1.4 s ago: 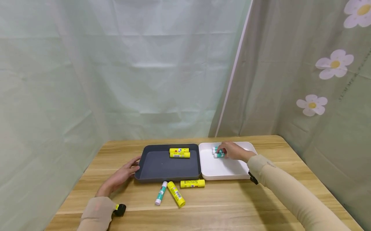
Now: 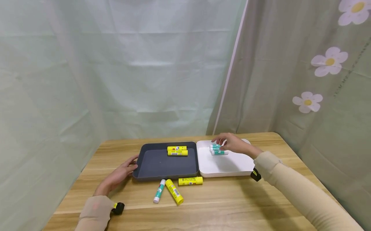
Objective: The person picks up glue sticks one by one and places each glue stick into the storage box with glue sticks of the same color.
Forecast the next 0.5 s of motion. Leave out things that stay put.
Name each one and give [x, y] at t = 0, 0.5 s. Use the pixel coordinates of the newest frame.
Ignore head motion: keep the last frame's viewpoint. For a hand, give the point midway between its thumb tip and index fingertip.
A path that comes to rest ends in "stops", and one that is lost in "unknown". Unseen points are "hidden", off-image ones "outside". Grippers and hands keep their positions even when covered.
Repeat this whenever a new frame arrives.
right hand: [209, 147] [202, 151]

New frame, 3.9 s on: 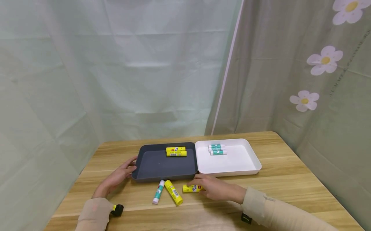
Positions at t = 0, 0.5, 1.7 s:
yellow glue stick: [193, 189] [193, 187] [191, 168]
right hand: [188, 190] [188, 189] [183, 170]

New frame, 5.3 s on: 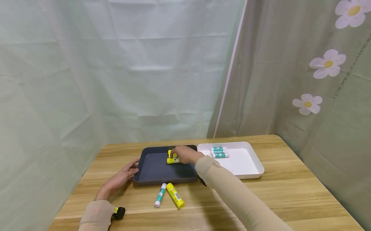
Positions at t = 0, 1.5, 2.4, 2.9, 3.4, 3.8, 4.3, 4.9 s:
right hand: [170, 159] [168, 155] [171, 158] [172, 163] [173, 173] [171, 184] [168, 190] [164, 193]

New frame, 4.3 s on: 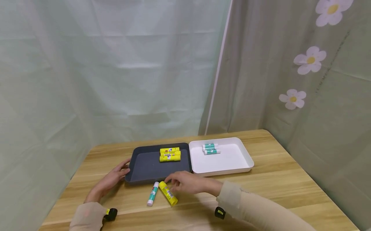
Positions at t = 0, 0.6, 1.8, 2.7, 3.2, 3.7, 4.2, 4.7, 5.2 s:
yellow glue stick: [168, 193] [168, 193] [168, 189] [171, 189] [171, 184] [171, 176] [172, 169] [168, 159] [168, 155]
right hand: [161, 188] [157, 191] [163, 191] [166, 191] [167, 185] [167, 177] [166, 169] [162, 159] [163, 155]

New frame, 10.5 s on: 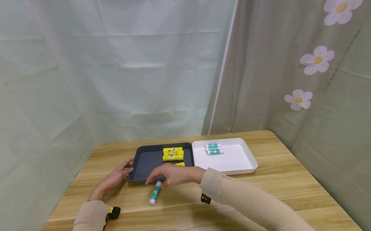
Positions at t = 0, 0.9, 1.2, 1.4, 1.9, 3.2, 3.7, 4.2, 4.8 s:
green and white glue stick: [155, 193] [155, 195] [155, 195] [155, 195] [156, 198] [156, 197] [156, 197] [157, 191] [177, 168]
right hand: [147, 186] [147, 197] [148, 196] [148, 197] [147, 202] [147, 201] [150, 199] [148, 194] [167, 171]

